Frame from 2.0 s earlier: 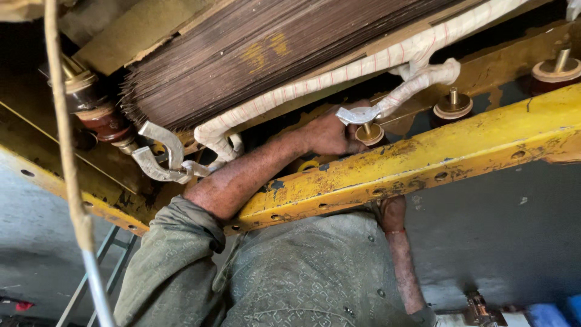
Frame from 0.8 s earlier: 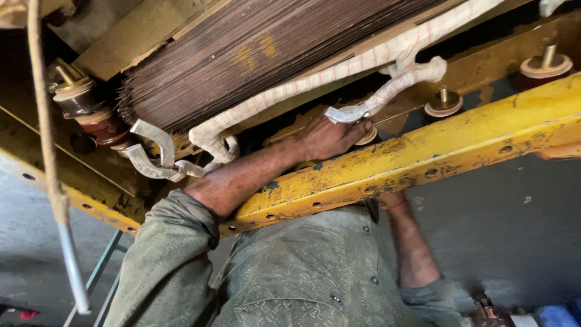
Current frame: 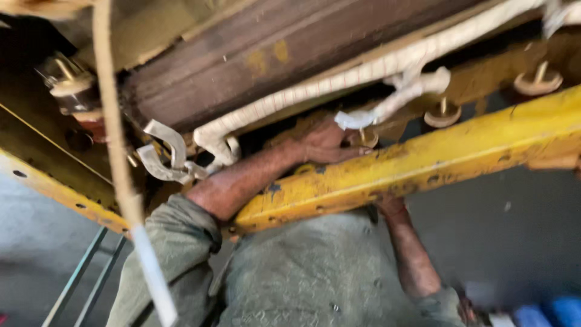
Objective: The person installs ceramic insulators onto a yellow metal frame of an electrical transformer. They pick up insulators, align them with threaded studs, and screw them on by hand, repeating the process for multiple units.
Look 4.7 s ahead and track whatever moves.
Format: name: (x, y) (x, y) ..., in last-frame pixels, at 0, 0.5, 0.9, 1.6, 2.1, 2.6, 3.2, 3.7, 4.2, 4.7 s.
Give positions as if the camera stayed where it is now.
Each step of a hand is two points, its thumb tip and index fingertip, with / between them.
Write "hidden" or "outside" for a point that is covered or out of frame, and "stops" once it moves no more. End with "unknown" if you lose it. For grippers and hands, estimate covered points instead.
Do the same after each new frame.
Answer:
brown ceramic insulator with brass stud: (362, 139) (360, 148) (354, 137) (345, 163) (348, 148) (363, 154) (361, 159) (374, 145) (364, 141) (363, 153)
left hand: (364, 155)/(364, 129) (364, 154)/(353, 143) (360, 133)/(353, 131) (353, 119)/(343, 120) (363, 124)/(356, 129) (367, 138)/(373, 131) (369, 145)/(376, 134) (361, 137)/(364, 136) (365, 140)/(368, 136) (358, 149)/(366, 138)
right hand: (360, 178)/(371, 159) (356, 179)/(368, 159) (360, 157)/(363, 137) (337, 151)/(343, 142) (325, 137)/(346, 128) (338, 135)/(358, 126) (336, 137)/(357, 130) (331, 136)/(339, 128) (327, 128)/(331, 122) (335, 139)/(349, 128)

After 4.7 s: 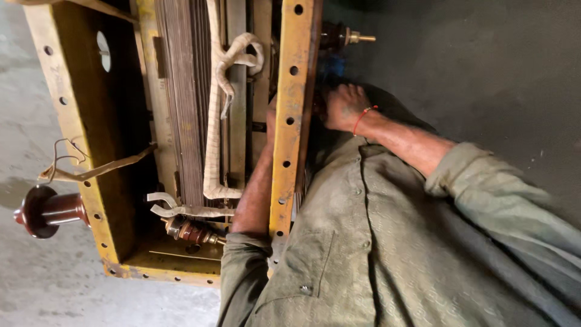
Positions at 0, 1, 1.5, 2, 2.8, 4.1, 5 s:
brown ceramic insulator with brass stud: (320, 104) (303, 101) (292, 97) (245, 201) stops
brown ceramic insulator with brass stud: (191, 233) (191, 233) (191, 233) (191, 233) (193, 189) (300, 203) (324, 157)
left hand: (304, 108)/(303, 96) (294, 94)/(302, 90) (286, 100)/(300, 107) (291, 91)/(291, 93) (183, 196)/(166, 191) (304, 202)/(262, 200) (281, 223)/(279, 184)
right hand: (324, 119)/(331, 101) (324, 113)/(332, 95) (328, 137)/(336, 124) (443, 66)/(438, 74) (408, 58)/(408, 51) (316, 210)/(307, 206) (341, 173)/(328, 160)

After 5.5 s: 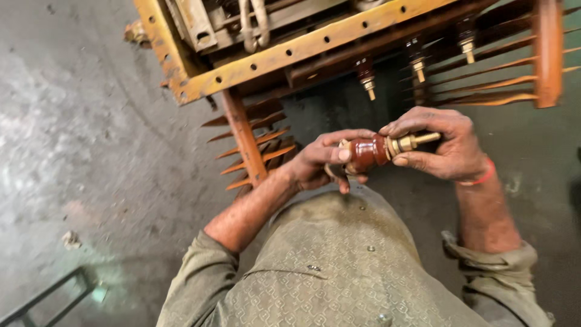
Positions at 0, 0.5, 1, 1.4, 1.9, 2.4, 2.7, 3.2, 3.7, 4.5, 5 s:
brown ceramic insulator with brass stud: (368, 152) (380, 154) (366, 143) (350, 163) (349, 127) (323, 110) (323, 101) (327, 101) (347, 112) (349, 118) (340, 125)
left hand: (344, 153)/(372, 136) (357, 157)/(386, 137) (344, 159)/(364, 123) (343, 194)/(357, 139) (355, 156)/(365, 96) (287, 55)/(318, 65) (280, 50)/(310, 56) (282, 50)/(315, 55) (304, 55)/(348, 54) (308, 74)/(353, 62) (329, 95)/(334, 73)
right hand: (395, 165)/(392, 133) (433, 127)/(391, 120) (436, 173)/(399, 101) (404, 161)/(378, 120) (355, 165)/(340, 139) (362, 136)/(331, 134) (353, 138)/(356, 131) (355, 145)/(368, 129) (414, 149)/(357, 137) (376, 149)/(374, 118) (328, 146)/(327, 134)

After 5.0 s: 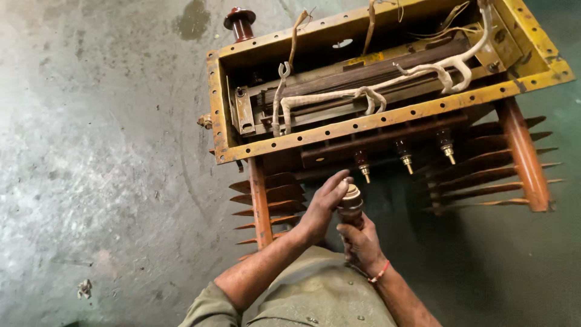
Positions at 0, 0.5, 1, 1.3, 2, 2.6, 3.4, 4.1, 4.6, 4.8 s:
brown ceramic insulator with brass stud: (350, 207) (323, 197) (318, 187) (284, 191) (268, 199) (283, 197) (261, 199) (257, 173) stops
left hand: (344, 184)/(348, 173) (284, 196)/(302, 169) (236, 181)/(266, 156) (232, 177)/(262, 152) (259, 159)/(269, 133) (272, 159)/(281, 173) (271, 165)/(267, 178) (265, 137)/(274, 161) (238, 170)/(265, 164) (239, 169)/(266, 157)
right hand: (340, 224)/(340, 216) (317, 218)/(320, 198) (305, 206)/(313, 193) (284, 215)/(293, 206) (270, 212)/(281, 200) (282, 215)/(297, 200) (259, 208)/(275, 198) (254, 190)/(273, 181) (247, 184)/(267, 177) (247, 182)/(268, 173)

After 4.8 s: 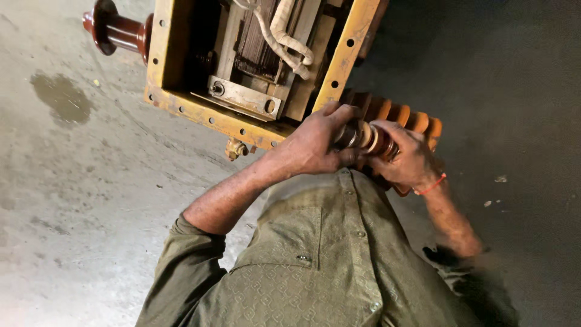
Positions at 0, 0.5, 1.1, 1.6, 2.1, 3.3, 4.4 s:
brown ceramic insulator with brass stud: (374, 140) (403, 119) (438, 61) (414, 62) (421, 59) (426, 51) (434, 37)
dark ceramic insulator collar: (347, 135) (373, 146) (349, 27) hidden hidden hidden hidden
left hand: (354, 157)/(359, 113) (376, 159)/(398, 112) (354, 4)/outside (389, 32)/(396, 46) (392, 20)/(402, 26) outside/(412, 6) (390, 19)/(398, 4)
right hand: (367, 155)/(374, 123) (391, 136)/(419, 93) (433, 76)/(441, 39) (411, 78)/(415, 45) (425, 73)/(437, 47) (451, 51)/(466, 27) (474, 38)/(468, 48)

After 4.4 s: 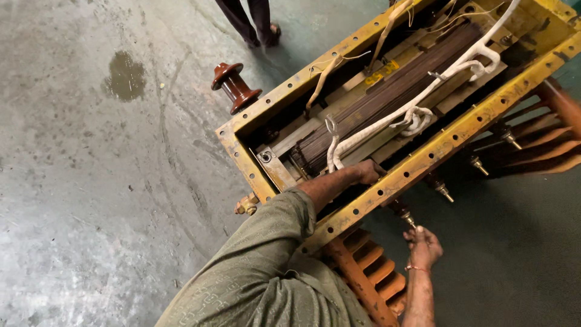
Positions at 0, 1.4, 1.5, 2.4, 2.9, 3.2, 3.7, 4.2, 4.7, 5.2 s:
left hand: (379, 182)/(386, 177) (373, 185)/(375, 184) (369, 186)/(373, 186) (377, 188)/(385, 187) (383, 187)/(387, 182) (383, 185)/(383, 186) (384, 187)/(384, 186) (386, 188)/(389, 185) (383, 189)/(387, 185) (382, 190)/(382, 190)
right hand: (422, 224)/(416, 228) (408, 231)/(410, 228) (406, 233)/(408, 229) (422, 231)/(402, 239) (416, 226)/(413, 228) (421, 227)/(410, 233) (420, 231)/(411, 234) (421, 231)/(408, 236) (417, 229)/(413, 230) (420, 231)/(407, 239)

